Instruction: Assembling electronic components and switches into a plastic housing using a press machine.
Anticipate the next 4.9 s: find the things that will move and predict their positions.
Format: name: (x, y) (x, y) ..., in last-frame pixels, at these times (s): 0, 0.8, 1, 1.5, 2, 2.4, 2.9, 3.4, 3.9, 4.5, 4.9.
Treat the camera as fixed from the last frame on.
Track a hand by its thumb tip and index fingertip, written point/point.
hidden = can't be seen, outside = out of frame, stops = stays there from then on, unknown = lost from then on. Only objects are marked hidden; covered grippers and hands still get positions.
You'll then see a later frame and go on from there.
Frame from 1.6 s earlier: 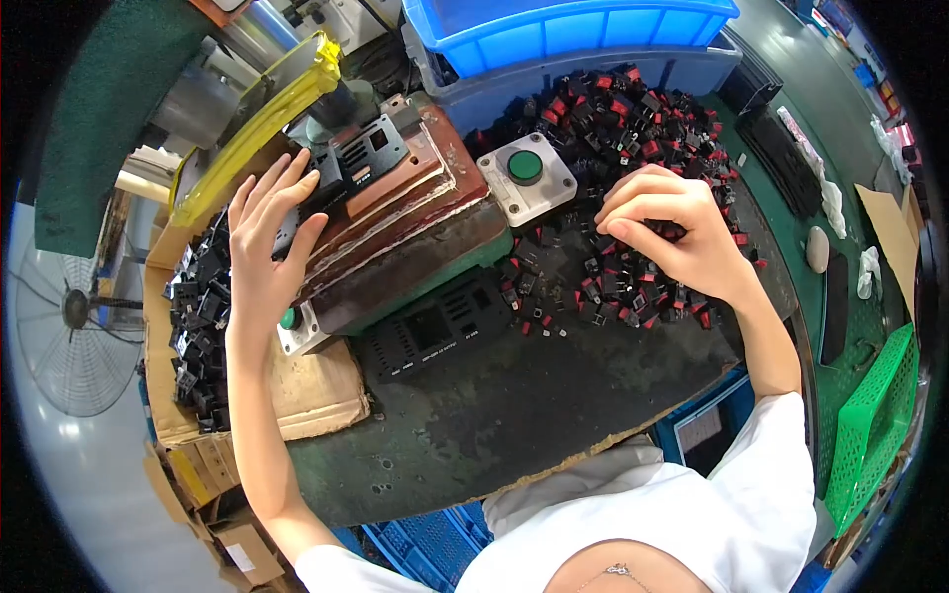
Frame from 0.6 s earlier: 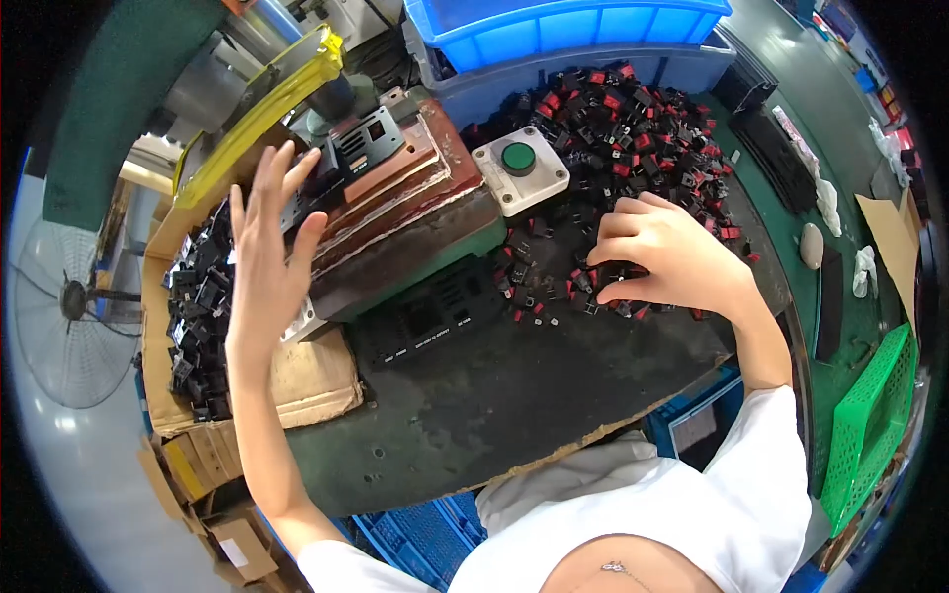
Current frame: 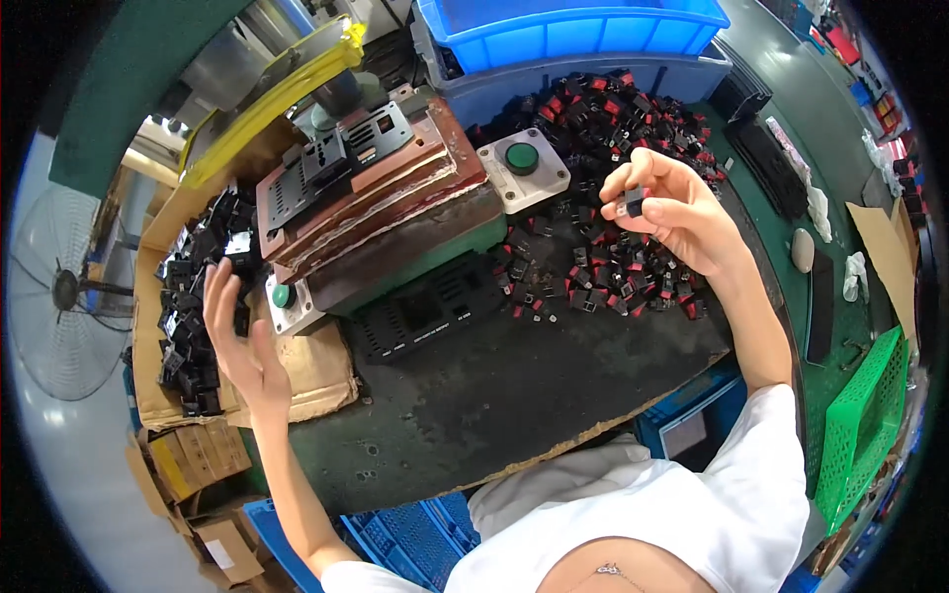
red rocker switch: (633, 203) (427, 109) (408, 97) (383, 93) (396, 101) (400, 110) (403, 110) (401, 110) (400, 109) (398, 107) (399, 114)
left hand: (252, 318)/(222, 275) (303, 324)/(301, 315) (305, 322)/(300, 317) (307, 323)/(299, 319) (306, 324)/(298, 317) (306, 324)/(298, 317) (306, 325)/(300, 317) (306, 325)/(296, 314) (306, 323)/(292, 313) (305, 324)/(293, 323) (306, 323)/(287, 312)
right hand: (639, 203)/(631, 187) (417, 99)/(420, 106) (392, 91)/(400, 94) (382, 89)/(381, 79) (406, 103)/(380, 87) (413, 114)/(386, 99) (417, 115)/(387, 101) (421, 95)/(399, 74) (409, 116)/(390, 98) (411, 109)/(393, 95) (564, 157)/(554, 147)

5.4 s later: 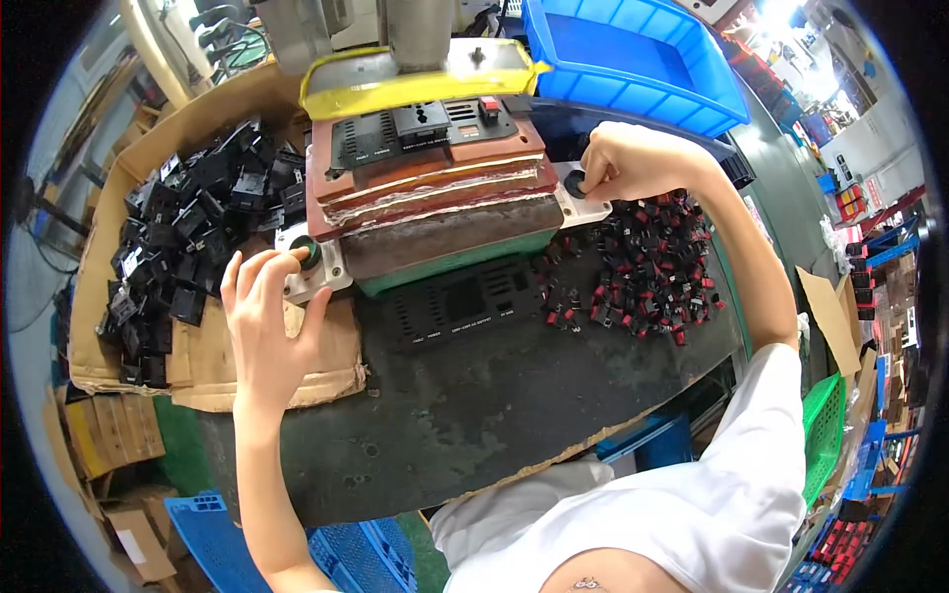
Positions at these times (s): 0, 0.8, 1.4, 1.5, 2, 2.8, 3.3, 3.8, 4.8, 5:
black faceplate panel: (423, 132) (423, 132) (410, 97) (401, 141) (445, 315) (435, 315) (443, 349) (438, 357) (398, 349) (333, 336)
black power socket: (420, 120) (420, 120) (407, 102) (407, 135) (417, 309) (409, 305) (436, 344) (428, 352) (406, 344) (330, 328)
red rocker switch: (489, 108) (489, 108) (494, 188) (495, 203) (498, 277) (487, 282) (516, 313) (509, 321) (495, 343) (458, 298)
left hand: (317, 291)/(299, 264) (280, 282)/(242, 241) (278, 280)/(222, 238) (290, 286)/(250, 231) (371, 345)/(373, 333) (361, 335)/(368, 323) (397, 370)/(372, 296) (367, 356)/(383, 318) (386, 367)/(383, 349) (313, 372)/(319, 352)
right hand: (599, 198)/(600, 189) (563, 139)/(558, 132) (421, 138)/(403, 85) (426, 193)/(405, 113) (514, 302)/(517, 230) (500, 301)/(498, 276) (514, 304)/(498, 294) (512, 299)/(519, 303) (511, 331)/(507, 323) (502, 294)/(488, 283)

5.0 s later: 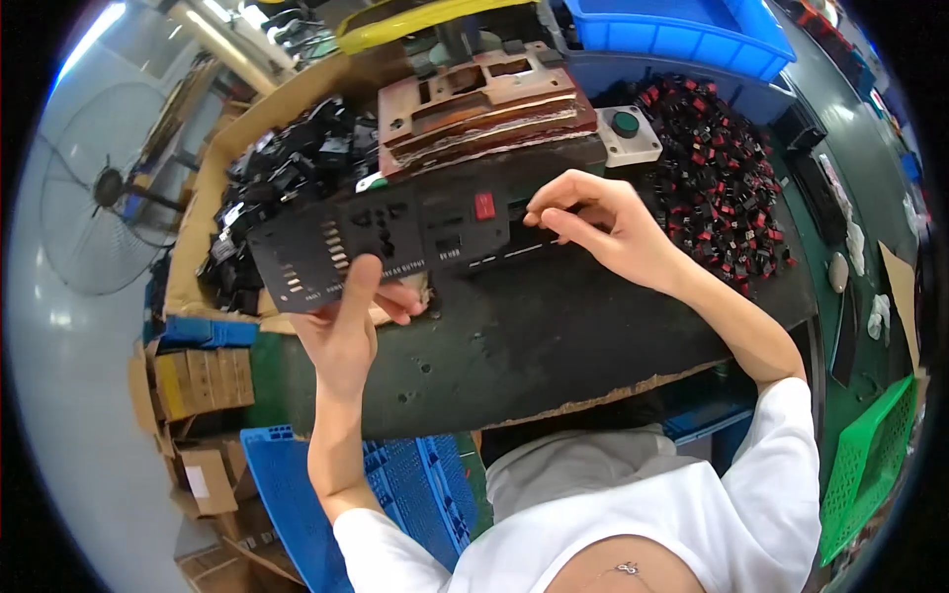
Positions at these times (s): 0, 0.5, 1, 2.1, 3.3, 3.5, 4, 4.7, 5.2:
black faceplate panel: (383, 236) (228, 406) (262, 487) hidden hidden hidden hidden hidden hidden
black power socket: (381, 230) (217, 407) (256, 487) hidden hidden hidden hidden hidden hidden
red rocker switch: (485, 206) (260, 332) (254, 440) hidden hidden hidden hidden hidden hidden
black faceplate panel: (497, 240) (497, 240) (497, 240) (498, 228) (458, 93) (460, 90) (474, 84) stops
black power socket: hidden hidden hidden hidden (229, 235) (242, 192) (361, 117) (425, 77) (447, 78)
left hand: (363, 261)/(372, 251) (224, 439)/(225, 414) (267, 501)/(276, 493) (278, 473)/(261, 451) (227, 245)/(219, 222) (237, 206)/(219, 182) (324, 124)/(350, 95) (430, 100)/(413, 45) (439, 93)/(443, 57)
right hand: (546, 220)/(536, 211) (544, 246)/(538, 224) (540, 237)/(532, 217) (536, 234)/(530, 215) (486, 106)/(481, 90) (482, 101)/(488, 80) (662, 103)/(655, 102) (681, 206)/(668, 192) (673, 199)/(664, 187)

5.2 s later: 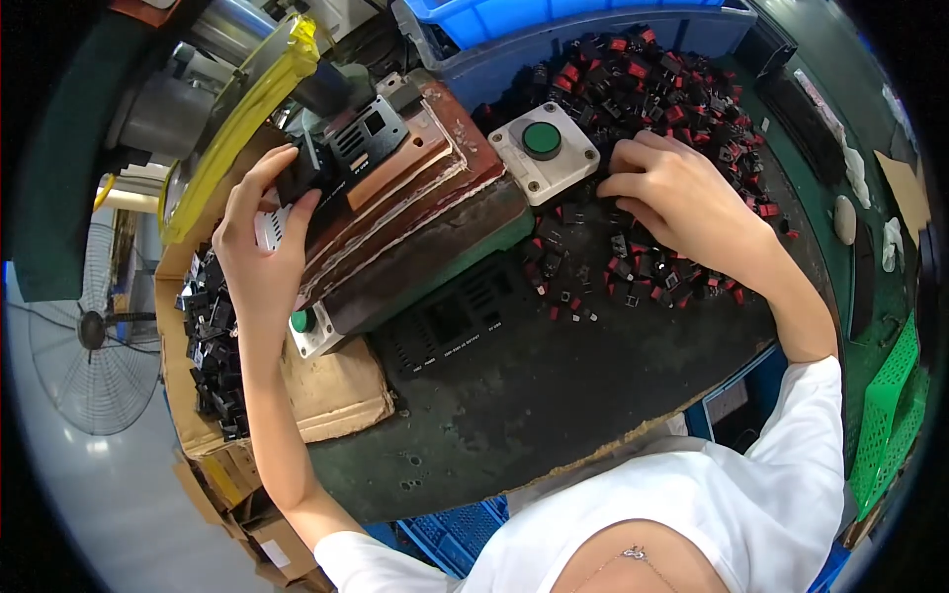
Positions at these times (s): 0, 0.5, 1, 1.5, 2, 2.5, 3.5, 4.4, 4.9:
black power socket: (307, 170) (322, 167) (325, 167) (326, 168) (317, 173) stops
red rocker switch: hidden hidden hidden hidden (601, 208) (595, 217) (403, 100) (395, 99) (404, 95)
left hand: (306, 193)/(291, 151) (314, 200)/(304, 167) (349, 222)/(318, 157) (358, 234)/(325, 160) (214, 409)/(196, 359) (287, 340)/(252, 322) (302, 342)/(269, 322) stops
right hand: (630, 203)/(615, 191) (627, 205)/(618, 192) (616, 211)/(607, 202) (617, 212)/(601, 202) (620, 213)/(601, 196) (614, 224)/(594, 207) (407, 105)/(382, 89) (392, 108)/(374, 97) (399, 109)/(381, 95)

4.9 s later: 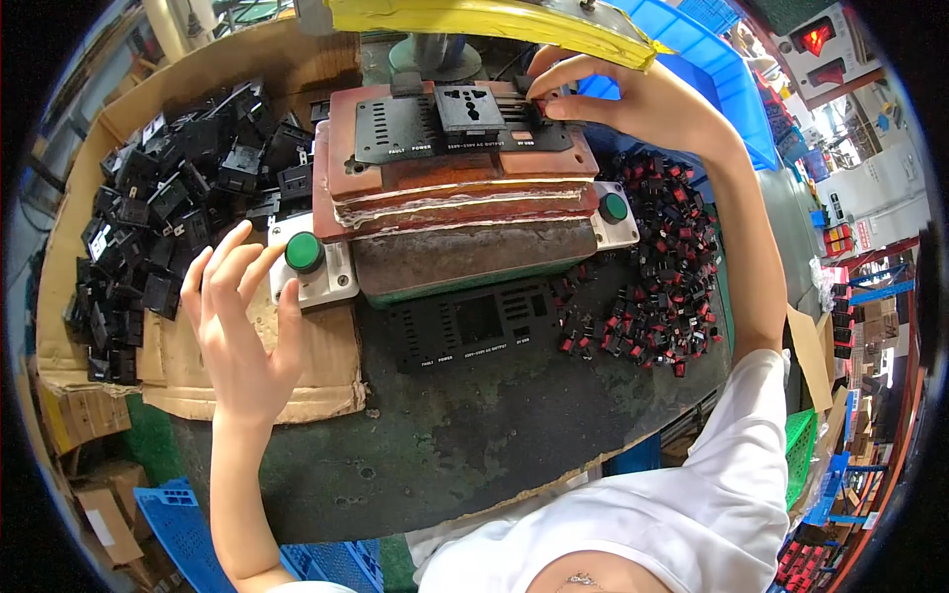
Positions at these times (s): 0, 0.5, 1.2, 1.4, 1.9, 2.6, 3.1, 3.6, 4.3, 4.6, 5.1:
black faceplate panel: (463, 125) (463, 125) (463, 125) (463, 125) (463, 125) (463, 125) (450, 114) (470, 349) (457, 359) (457, 360) (482, 391)
black power socket: (467, 110) (467, 110) (467, 110) (467, 110) (467, 110) (467, 110) (465, 97) (446, 341) (435, 346) (449, 354) (470, 381)
red rocker switch: (544, 108) (540, 110) (534, 114) (534, 114) (534, 114) (534, 114) (532, 219) (526, 316) (515, 327) (525, 341) (539, 353)
left hand: (279, 283)/(259, 242) (281, 287)/(273, 246) (293, 285)/(283, 254) (298, 286)/(288, 258) (294, 286)/(283, 244) (266, 283)/(246, 243) (295, 291)/(258, 235) (385, 379)/(398, 359) (378, 382)/(395, 358) (396, 385)/(379, 345) (406, 384)/(404, 349)
right hand: (552, 118)/(538, 96) (552, 117)/(537, 98) (637, 216)/(636, 213) (635, 216)/(637, 213) (637, 214)/(646, 205) (558, 116)/(542, 93) (472, 154)/(438, 96) (542, 335)/(548, 303) (528, 353)/(540, 327) (534, 354)/(563, 348) (552, 335)/(552, 376)

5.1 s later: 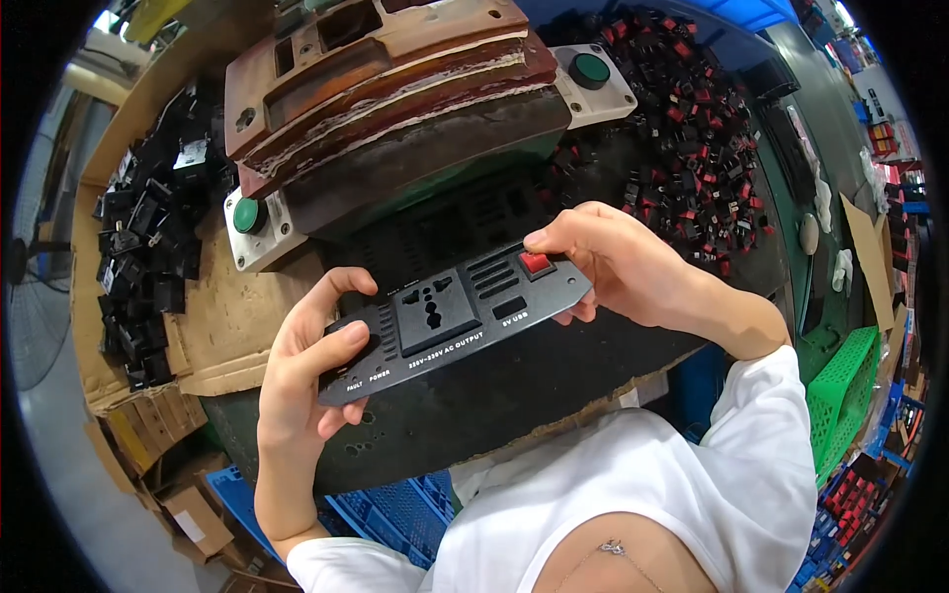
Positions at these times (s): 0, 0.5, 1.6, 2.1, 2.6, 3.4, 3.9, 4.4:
black faceplate panel: (449, 319) (439, 314) (340, 362) (254, 545) hidden hidden hidden hidden
black power socket: (433, 308) (424, 310) (338, 356) (249, 547) hidden hidden hidden hidden
red rocker switch: (535, 262) (526, 262) (456, 328) (262, 522) hidden hidden hidden hidden
black faceplate panel: (452, 230) (452, 230) (452, 230) (452, 230) (452, 230) (436, 209) (346, 48) (360, 35)
black power socket: hidden hidden hidden hidden hidden hidden (183, 226) (160, 172)
left hand: (358, 324)/(365, 284) (336, 301)/(355, 269) (350, 393)/(339, 372) (266, 557)/(267, 547) (293, 534)/(275, 505) (182, 314)/(161, 295) (191, 245)/(171, 206) (141, 198)/(141, 154)
right hand: (532, 238)/(542, 290) (533, 238)/(575, 285) (500, 343)/(515, 352) (496, 246)/(475, 211) (491, 217)/(472, 199) (534, 161)/(473, 145) (388, 46)/(369, 31) (601, 53)/(574, 6)

